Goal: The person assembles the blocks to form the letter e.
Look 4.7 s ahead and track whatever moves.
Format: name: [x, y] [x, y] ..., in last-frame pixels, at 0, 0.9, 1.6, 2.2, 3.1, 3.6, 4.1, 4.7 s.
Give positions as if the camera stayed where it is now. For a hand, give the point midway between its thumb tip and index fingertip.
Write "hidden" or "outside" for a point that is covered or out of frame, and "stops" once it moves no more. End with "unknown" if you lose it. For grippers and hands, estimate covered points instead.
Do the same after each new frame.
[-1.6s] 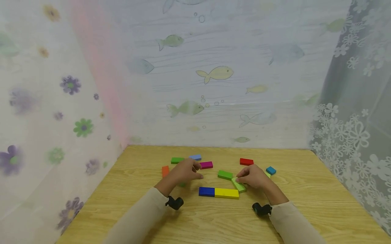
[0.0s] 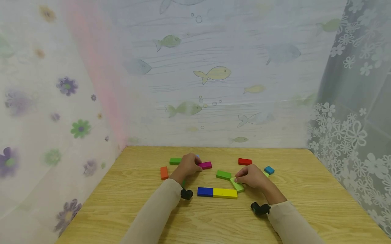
long magenta block: [205, 165] [208, 166] [206, 172] [209, 174] stops
left hand: [201, 166] [203, 168] [202, 174] stops

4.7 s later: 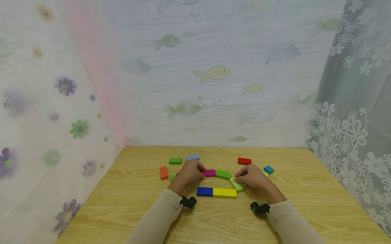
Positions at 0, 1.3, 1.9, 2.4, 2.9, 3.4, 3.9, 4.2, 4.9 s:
green block: [173, 178] [173, 178] [173, 178] [173, 178] [173, 178] [173, 178] [178, 181] [179, 181] [189, 174]
left hand: [204, 173] [186, 165] [182, 172] [181, 174] [183, 172] [183, 172] [178, 182] [180, 183] [188, 175]

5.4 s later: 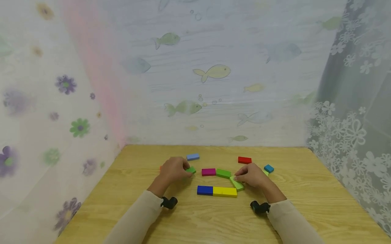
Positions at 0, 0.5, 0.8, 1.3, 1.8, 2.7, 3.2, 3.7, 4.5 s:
left hand: [189, 172] [192, 173] [193, 174] [194, 176] [195, 177] stops

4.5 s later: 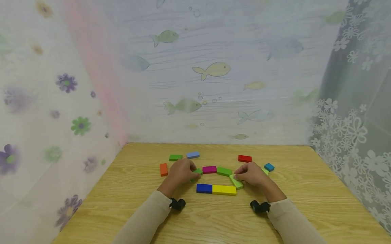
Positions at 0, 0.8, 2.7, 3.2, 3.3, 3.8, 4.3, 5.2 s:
small magenta block: hidden [182, 168] [181, 168] [181, 174] [182, 175] [186, 180] [191, 184] [193, 187]
left hand: [197, 174] [181, 165] [180, 169] [180, 176] [181, 177] [185, 183] [189, 188] [189, 186]

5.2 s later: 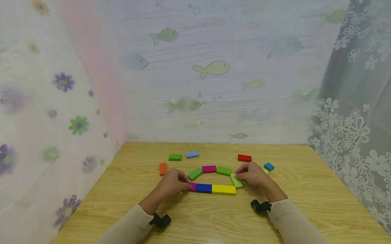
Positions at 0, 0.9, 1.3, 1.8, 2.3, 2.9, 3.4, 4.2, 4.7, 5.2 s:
left hand: [189, 186] [190, 186] [190, 186] [191, 187] [189, 185] [175, 167] [164, 161] [164, 164] [165, 166] [169, 166]

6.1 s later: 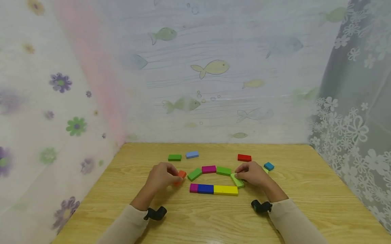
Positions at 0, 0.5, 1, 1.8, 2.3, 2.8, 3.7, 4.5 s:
orange block: [180, 178] [182, 183] [183, 186] stops
left hand: [178, 178] [180, 184] [182, 186] [184, 186] [184, 186] [184, 185] [184, 184] [181, 168]

